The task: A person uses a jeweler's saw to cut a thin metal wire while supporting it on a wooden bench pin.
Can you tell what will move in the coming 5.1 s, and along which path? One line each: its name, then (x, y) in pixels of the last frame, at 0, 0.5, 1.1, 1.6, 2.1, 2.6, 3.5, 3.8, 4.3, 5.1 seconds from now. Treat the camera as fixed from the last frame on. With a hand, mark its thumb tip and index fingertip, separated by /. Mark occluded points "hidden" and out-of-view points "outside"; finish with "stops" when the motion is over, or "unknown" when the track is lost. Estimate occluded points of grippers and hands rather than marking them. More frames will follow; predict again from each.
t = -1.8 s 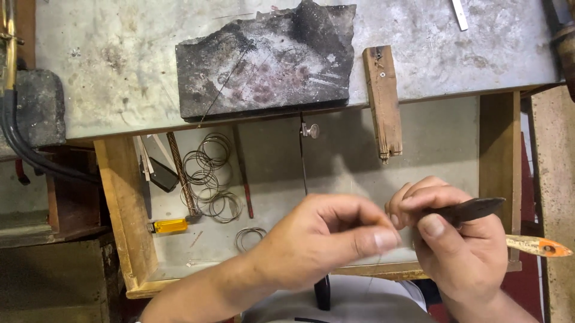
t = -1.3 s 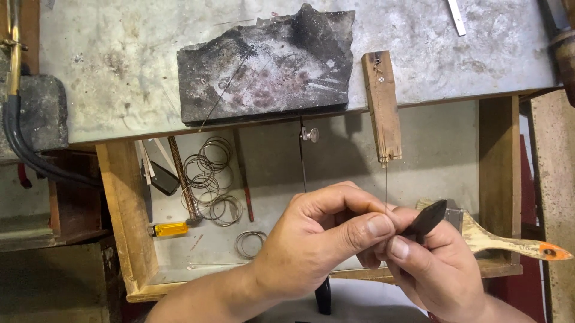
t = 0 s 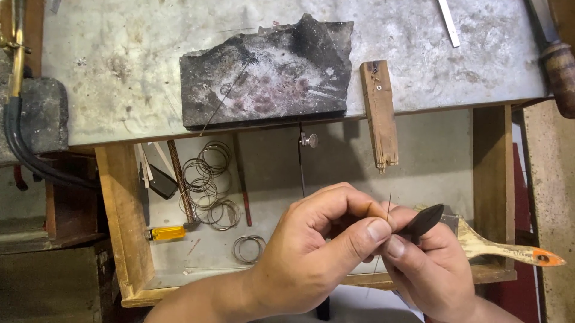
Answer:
jeweler's saw frame with black handle: (303, 190) (303, 190) (303, 190) (303, 190) (303, 190) (303, 190) (303, 190) (303, 190) (304, 212) (304, 208)
thin saw blade: (387, 215) (389, 213) (383, 213) (385, 216) (385, 218) (382, 218) (373, 214) hidden hidden hidden
red-handled pliers: (419, 225) (421, 226) (421, 225) (422, 228) (422, 227) (418, 225) (412, 225) (401, 205) (345, 148) (342, 139)
left hand: (382, 226)/(386, 228) (384, 226)/(389, 228) (381, 228)/(389, 227) (385, 228)/(384, 235) (380, 231)/(387, 235) (377, 229)/(381, 233) (372, 223)/(372, 233) (346, 211)/(351, 220) (303, 164)/(306, 168) (306, 155)/(309, 158)
right hand: (392, 242)/(377, 240) (392, 244)/(375, 245) (398, 247)/(386, 255) (393, 249)/(378, 250) (397, 251)/(381, 254) (395, 248)/(379, 253) (386, 246)/(368, 241) (388, 218)/(359, 221) (324, 153)/(325, 138) (322, 140)/(321, 135)

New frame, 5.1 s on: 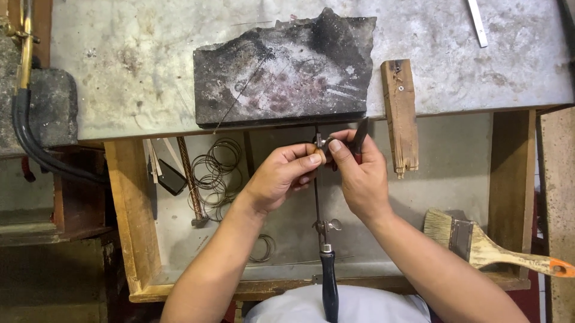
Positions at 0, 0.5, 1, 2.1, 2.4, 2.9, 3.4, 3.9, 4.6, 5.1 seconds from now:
jeweler's saw frame with black handle: (318, 214) (317, 214) (317, 215) (317, 213) (319, 218) (316, 223) (296, 249) (314, 241) (305, 223) (312, 217)
red-handled pliers: (358, 142) (354, 153) (351, 157) (345, 148) (344, 149) (345, 150) (379, 191) (386, 182) (377, 204) (354, 209)
left hand: (320, 158)/(322, 161) (320, 156)/(322, 160) (320, 155)/(322, 160) (305, 161)/(305, 176) (315, 173)/(329, 181) (311, 174)/(324, 183) (319, 179)/(336, 187) (336, 201)/(347, 222) (309, 180)/(321, 189) (309, 174)/(322, 180)
right hand: (336, 141)/(335, 136) (334, 152)/(337, 133) (332, 148)/(334, 131) (334, 141)/(328, 138) (332, 143)/(326, 139) (333, 150)/(323, 141) (363, 179)/(365, 173) (395, 175)/(378, 167) (367, 206)/(367, 194) (339, 215)/(341, 215)

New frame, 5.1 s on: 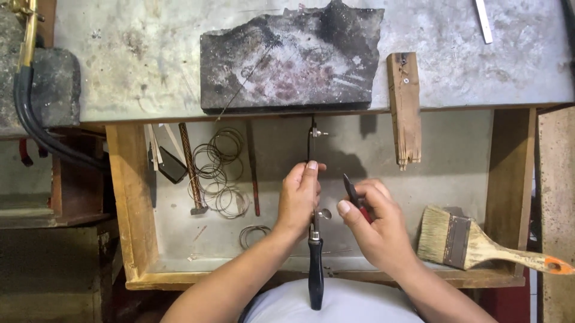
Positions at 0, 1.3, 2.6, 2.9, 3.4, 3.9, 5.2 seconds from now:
red-handled pliers: (357, 199) (338, 202) (347, 213) (344, 218) (339, 215) (349, 223) (340, 230)
left hand: (312, 164)/(325, 171) (318, 203)/(318, 213) (322, 247)/(329, 251) (315, 235)/(326, 243) (319, 235)/(330, 239) stops
right hand: (342, 204)/(344, 205) (329, 218)/(329, 221) (333, 225)/(332, 208) (329, 222)/(327, 208) (329, 214)/(325, 210) (342, 224)/(334, 209) (335, 232)/(342, 236)

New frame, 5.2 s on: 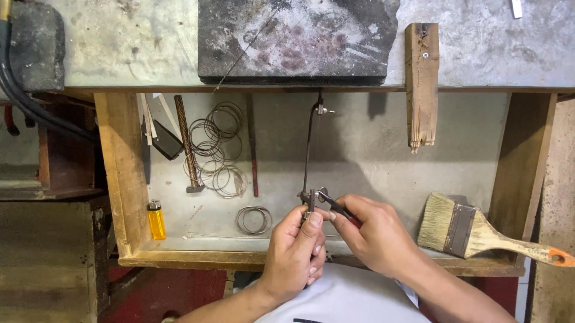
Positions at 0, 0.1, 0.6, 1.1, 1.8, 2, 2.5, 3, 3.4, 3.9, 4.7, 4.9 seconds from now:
jeweler's saw frame with black handle: (306, 184) (306, 183) (306, 185) (346, 201) (514, 201) (506, 210) (522, 218) (509, 212) (505, 205) (505, 207) (510, 212) (511, 213)
thin saw blade: (314, 153) (313, 151) (311, 153) (367, 160) (451, 170) (477, 173) (477, 171) (473, 163) (472, 160) (480, 160) (488, 160) (488, 160)
red-handled pliers: (343, 212) (343, 211) (440, 194) (543, 42) (547, 76) (547, 76) (547, 76) (547, 76) (547, 76) hidden hidden hidden
long thin metal wire: (238, 236) (238, 236) (238, 236) (238, 236) (238, 236) (238, 236) (238, 236) (238, 236) (266, 246) (293, 234) (300, 243) (297, 235)
left hand: (318, 216)/(331, 220) (319, 216)/(331, 221) (313, 217)/(315, 227) (320, 258)/(335, 255) (306, 214)/(299, 208) (327, 234)/(320, 222) (318, 232)/(321, 235) (315, 220)/(319, 224) (314, 234)/(315, 237) (319, 195)/(313, 193) (320, 200)/(334, 204) (329, 205)/(316, 195)
right hand: (335, 215)/(342, 219) (336, 216)/(350, 226) (420, 201)/(426, 175) (530, 41)/(538, 35) (449, 257)/(418, 218) (450, 248)/(421, 216) (449, 248)/(437, 217) (445, 240)/(432, 212) (443, 235)/(428, 209) stops

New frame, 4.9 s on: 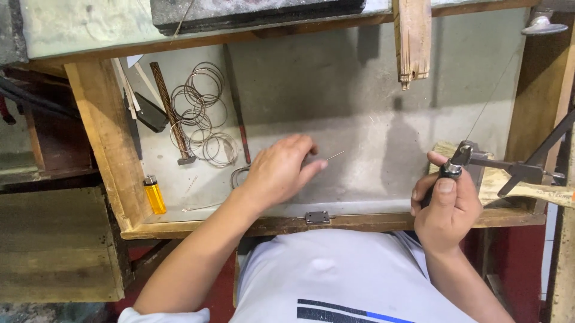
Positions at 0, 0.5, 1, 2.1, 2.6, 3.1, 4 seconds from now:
jeweler's saw frame with black handle: (523, 148) (526, 151) (525, 152) (539, 173) (569, 196) outside (522, 149)
thin saw blade: (496, 90) (502, 90) (502, 92) hidden hidden hidden (483, 82)
long thin metal wire: (265, 184) (266, 188) (248, 207) hidden (535, 135) (467, 111) (315, 56)
left hand: (323, 164)/(310, 156) (309, 176)/(302, 172) (306, 196)/(300, 194) (336, 167)/(321, 167) (463, 146)/(508, 128) (405, 144)/(416, 115) (384, 81)/(384, 78)
right hand: (448, 179)/(432, 157) (449, 180)/(434, 159) (448, 182)/(432, 160) (501, 188)/(479, 165) (537, 211)/(510, 182) (546, 199)/(551, 166) (439, 188)/(468, 155)

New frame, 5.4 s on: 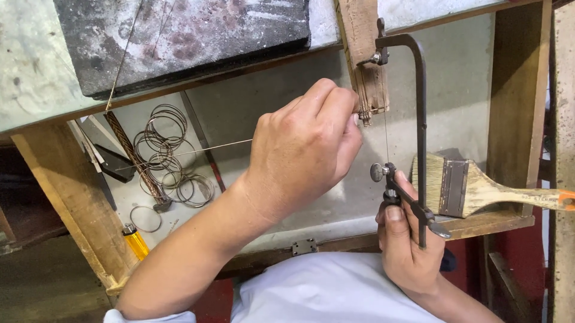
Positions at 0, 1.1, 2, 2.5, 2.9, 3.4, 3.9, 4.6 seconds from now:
jeweler's saw frame with black handle: (420, 157) (418, 154) (417, 155) (418, 154) (419, 153) (416, 136) (417, 150) (421, 134)
thin saw blade: (385, 115) (385, 113) (385, 116) (386, 116) (387, 115) (385, 81) (386, 118) (383, 101)
left hand: (341, 116)/(340, 118) (343, 117)/(340, 117) (348, 122)/(370, 107) (345, 123)/(377, 100) (343, 119)/(373, 100) (349, 122)/(383, 102) (352, 124)/(386, 102) (344, 119)/(371, 98)
right hand: (394, 211)/(399, 177) (390, 204)/(396, 170) (390, 203)/(395, 170) (392, 205)/(397, 172) (394, 204)/(400, 170) (392, 195)/(400, 155) (394, 203)/(401, 166) (397, 191)/(401, 151)

